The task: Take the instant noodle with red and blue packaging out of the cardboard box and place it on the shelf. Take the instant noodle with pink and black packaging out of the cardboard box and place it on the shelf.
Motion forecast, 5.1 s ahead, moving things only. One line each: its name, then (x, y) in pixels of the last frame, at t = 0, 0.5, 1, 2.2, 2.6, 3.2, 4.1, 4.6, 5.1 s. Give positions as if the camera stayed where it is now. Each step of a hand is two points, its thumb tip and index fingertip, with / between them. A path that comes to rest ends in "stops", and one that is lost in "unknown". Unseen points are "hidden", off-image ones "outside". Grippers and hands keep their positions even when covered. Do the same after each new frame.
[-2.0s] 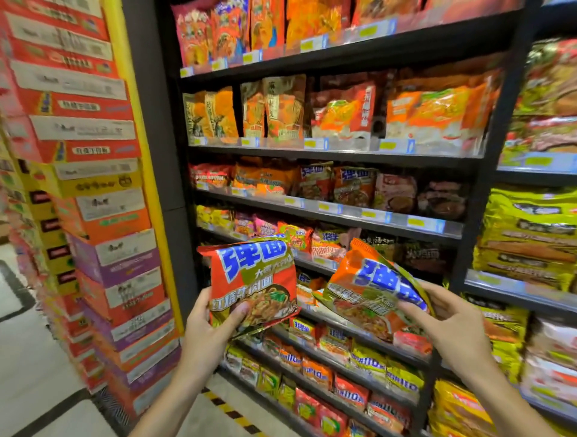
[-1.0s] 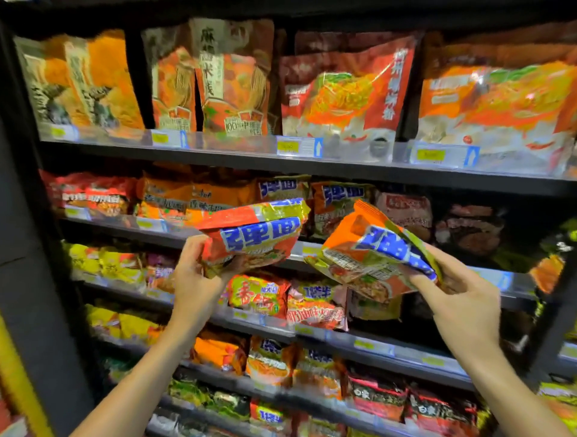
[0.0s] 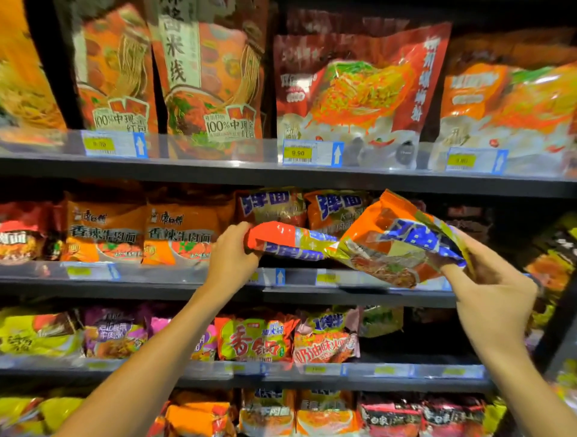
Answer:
red and blue noodle packet: (290, 241) (278, 229) (266, 220) (266, 220) (266, 220) (266, 220) hidden hidden hidden
orange and blue noodle packet: (401, 241) (386, 226) (353, 236) (336, 228) (336, 226) (339, 222) hidden hidden hidden
left hand: (258, 249)/(257, 237) (254, 230)/(242, 237) (288, 261)/(288, 247) (295, 260)/(284, 250) (295, 262)/(284, 252) (333, 275)/(334, 252) unknown
right hand: (437, 257)/(451, 229) (421, 246)/(431, 211) (378, 232)/(380, 216) (334, 253)/(359, 257) (336, 250)/(352, 257) (373, 274)/(373, 249) unknown

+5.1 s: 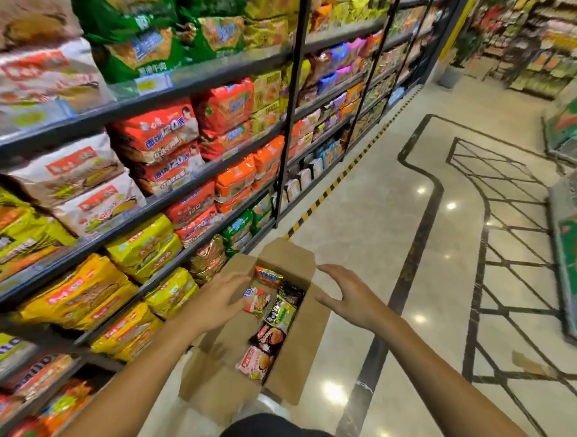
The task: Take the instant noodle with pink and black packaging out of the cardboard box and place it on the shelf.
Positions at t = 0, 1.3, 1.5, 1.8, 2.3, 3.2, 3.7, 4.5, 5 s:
red and blue noodle packet: (257, 300) (257, 300) (257, 300) (257, 300) (257, 300) (255, 300) (254, 298) (238, 284) (217, 256)
orange and blue noodle packet: (269, 276) (269, 276) (269, 276) (269, 276) (264, 284) (272, 272) (275, 272) (270, 262) (275, 235)
left hand: (252, 297)/(250, 278) (266, 282)/(257, 275) (261, 296)/(252, 291) (263, 310)/(255, 308) (263, 312)/(257, 312) (259, 305)/(250, 313) (256, 299)/(252, 305) (242, 292)/(234, 291) (221, 268)/(208, 261)
right hand: (316, 294)/(318, 264) (287, 265)/(282, 256) (282, 279)/(278, 268) (277, 284)/(274, 272) (268, 288)/(271, 282) (277, 276)/(276, 273) (280, 277)/(279, 276) (278, 267)/(278, 267) (286, 244)/(285, 243)

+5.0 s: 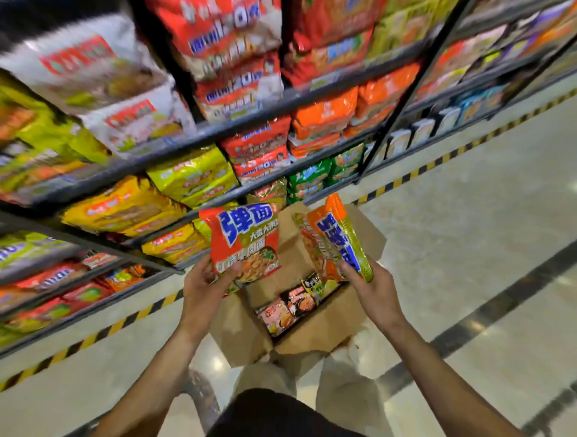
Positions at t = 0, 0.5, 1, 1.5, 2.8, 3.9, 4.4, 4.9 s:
red and blue noodle packet: (244, 243) (190, 269) hidden hidden hidden hidden hidden hidden
orange and blue noodle packet: (333, 241) (358, 223) (14, 365) hidden hidden hidden hidden hidden
left hand: (240, 266)/(229, 248) (178, 320)/(150, 289) unknown
right hand: (342, 265)/(342, 260) (380, 258)/(369, 237) (209, 390)/(192, 368) unknown

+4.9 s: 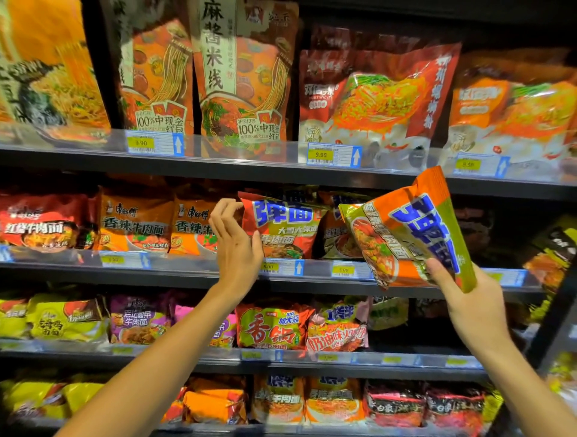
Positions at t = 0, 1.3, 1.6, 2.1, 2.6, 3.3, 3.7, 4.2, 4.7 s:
orange and blue noodle packet: (408, 231) (366, 231) (364, 229) (356, 228) (356, 228) hidden hidden hidden hidden
left hand: (254, 233)/(242, 208) (293, 267)/(288, 248) (300, 271)/(295, 251) (305, 274)/(300, 253) (334, 289)/(331, 265) outside unknown
right hand: (429, 262)/(427, 260) (384, 228)/(396, 215) (380, 231)/(403, 233) (347, 267)/(345, 253) (389, 296)/(387, 274) outside unknown

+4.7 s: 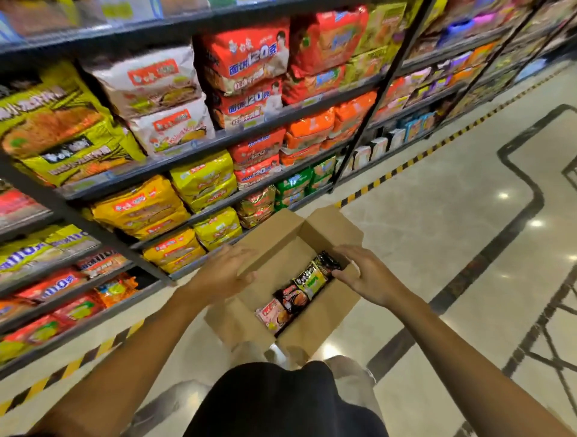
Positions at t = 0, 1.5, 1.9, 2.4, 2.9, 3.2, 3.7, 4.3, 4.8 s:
pink noodle packet: (272, 315) (272, 315) (275, 314) (267, 296) (263, 296) (265, 297) (258, 277) (253, 200) (273, 128)
black noodle packet: (292, 298) (292, 298) (292, 298) (292, 298) (289, 303) (292, 302) (288, 269) (309, 186) (357, 87)
left hand: (258, 271)/(257, 251) (273, 313)/(260, 301) (276, 311)/(268, 309) (271, 300)/(263, 297) (268, 301)/(262, 298) (269, 303)/(263, 298) (260, 281)/(255, 278) (251, 211)/(248, 206) (263, 152)/(260, 169)
right hand: (335, 272)/(335, 250) (299, 296)/(291, 285) (305, 297)/(294, 283) (290, 293)/(280, 278) (300, 302)/(287, 289) (301, 299)/(288, 291) (293, 272)/(290, 265) (319, 194)/(316, 182) (371, 94)/(363, 75)

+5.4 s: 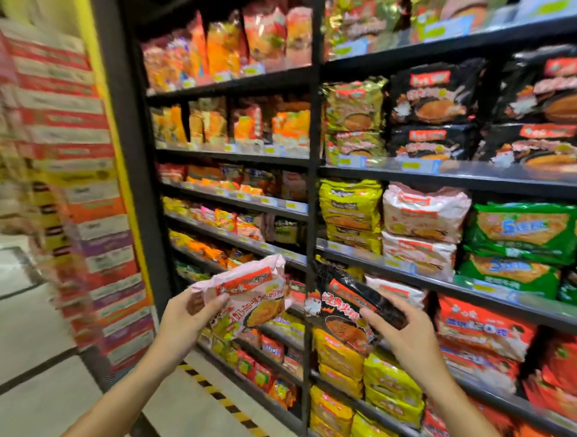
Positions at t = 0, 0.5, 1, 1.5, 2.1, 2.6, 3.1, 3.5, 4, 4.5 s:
pink noodle packet: (245, 296) (70, 307) (96, 287) (147, 228) (198, 197) (238, 174) (271, 181) (278, 186) stops
black noodle packet: (352, 305) (201, 301) (196, 276) (208, 232) (228, 204) (249, 193) (267, 183) (275, 181) (280, 178) (300, 188)
left hand: (229, 293)/(227, 285) (45, 313)/(48, 300) (79, 292)/(84, 279) (137, 231)/(139, 228) (191, 202)/(191, 196) (231, 181)/(230, 172) (264, 185)/(265, 175) (272, 186)/(264, 187) (276, 189)/(281, 186) (275, 199)/(282, 197)
right hand: (363, 315)/(367, 300) (209, 307)/(223, 280) (202, 284)/(215, 262) (213, 237)/(220, 221) (232, 209)/(238, 197) (251, 199)/(258, 188) (269, 190)/(277, 178) (277, 188)/(286, 176) (284, 186)/(289, 173) (309, 186)/(310, 186)

